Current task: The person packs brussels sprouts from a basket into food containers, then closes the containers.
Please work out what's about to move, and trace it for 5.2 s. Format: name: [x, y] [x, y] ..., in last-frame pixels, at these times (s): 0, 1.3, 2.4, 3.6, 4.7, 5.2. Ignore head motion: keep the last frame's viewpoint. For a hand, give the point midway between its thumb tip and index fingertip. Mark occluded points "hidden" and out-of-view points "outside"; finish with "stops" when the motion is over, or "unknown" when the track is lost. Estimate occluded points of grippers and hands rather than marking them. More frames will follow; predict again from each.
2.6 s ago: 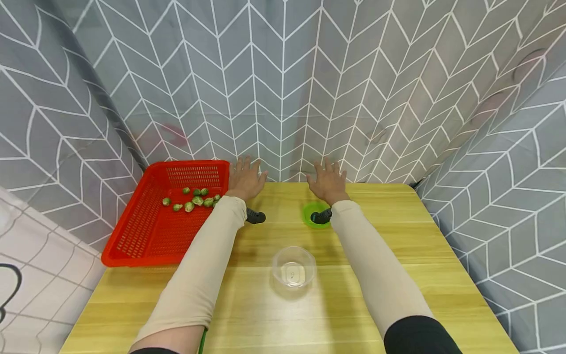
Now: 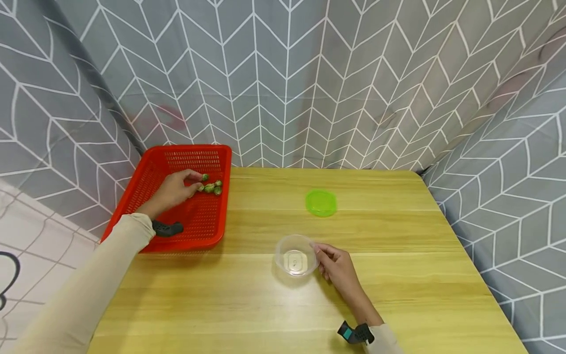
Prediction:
light green brussels sprout: [210, 188] [210, 187] [205, 189] [214, 190] [276, 237] [294, 247]
left hand: [197, 182] [209, 190] [203, 191] [209, 192] [276, 241] [294, 253]

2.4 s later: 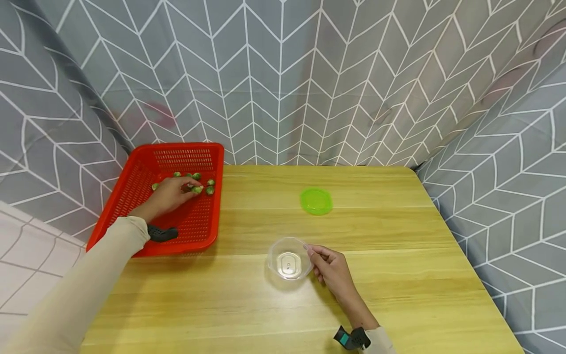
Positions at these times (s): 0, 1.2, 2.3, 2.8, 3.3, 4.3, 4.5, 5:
light green brussels sprout: [196, 190] [206, 191] [272, 239] [290, 249] stops
left hand: [195, 191] [201, 193] [272, 244] [290, 255] [293, 252] [292, 256] [292, 255] [288, 248]
right hand: [305, 252] [305, 253] [304, 251] [303, 245] [302, 239] stops

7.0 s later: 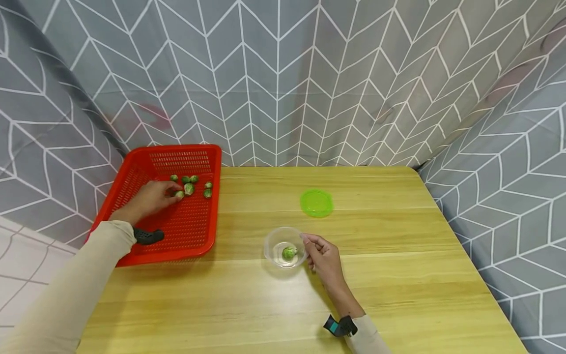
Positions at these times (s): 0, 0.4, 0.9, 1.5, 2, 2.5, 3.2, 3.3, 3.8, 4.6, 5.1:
light green brussels sprout: [180, 195] [180, 195] [180, 193] [182, 196] [190, 197] [205, 197] [250, 208] [256, 212] [283, 234] [298, 256] [297, 257]
left hand: [176, 195] [177, 195] [175, 194] [178, 198] [185, 198] [201, 199] [246, 210] [253, 215] [280, 237] [299, 261] [298, 261]

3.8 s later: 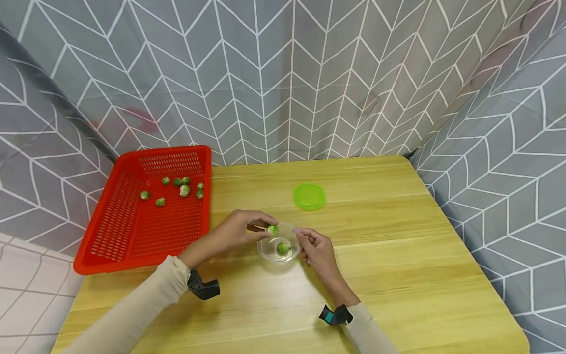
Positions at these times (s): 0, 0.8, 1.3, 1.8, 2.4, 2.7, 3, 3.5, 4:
light green brussels sprout: [273, 229] [290, 250] stops
left hand: [271, 233] [291, 255] [290, 255] [288, 254] [279, 242] [269, 233] [258, 224] [233, 209] [203, 197]

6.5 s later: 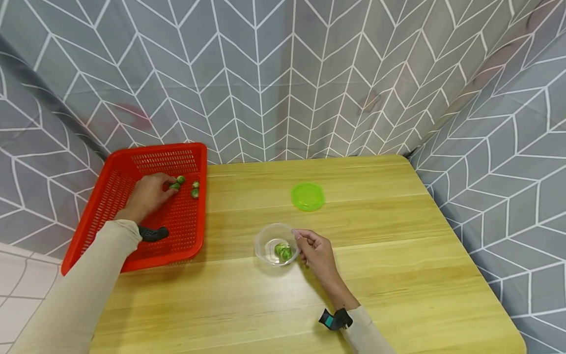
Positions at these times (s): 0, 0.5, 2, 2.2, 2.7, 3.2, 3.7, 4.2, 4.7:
large green brussels sprout: [174, 187] [174, 187] [173, 189] [173, 188] [174, 189] [178, 187] [188, 187] [201, 189] [215, 192]
left hand: [170, 187] [169, 188] [168, 190] [167, 190] [169, 191] [174, 189] [184, 190] [196, 192] [210, 196]

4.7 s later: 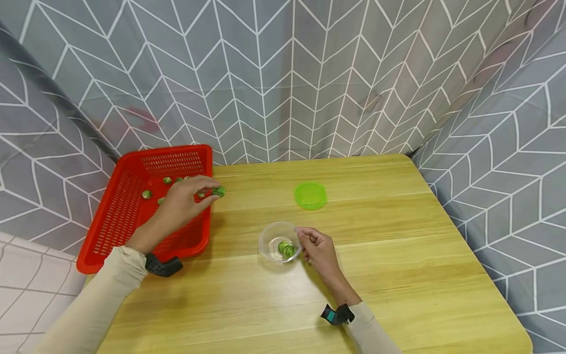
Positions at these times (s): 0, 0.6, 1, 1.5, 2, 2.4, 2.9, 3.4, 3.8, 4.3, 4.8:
large green brussels sprout: [219, 191] [236, 198] [250, 206] [266, 216] [277, 227] [284, 233] [287, 237] stops
left hand: [215, 194] [234, 202] [248, 210] [265, 219] [277, 230] [284, 236] [288, 240] [290, 243] [288, 240] [280, 230] [265, 219]

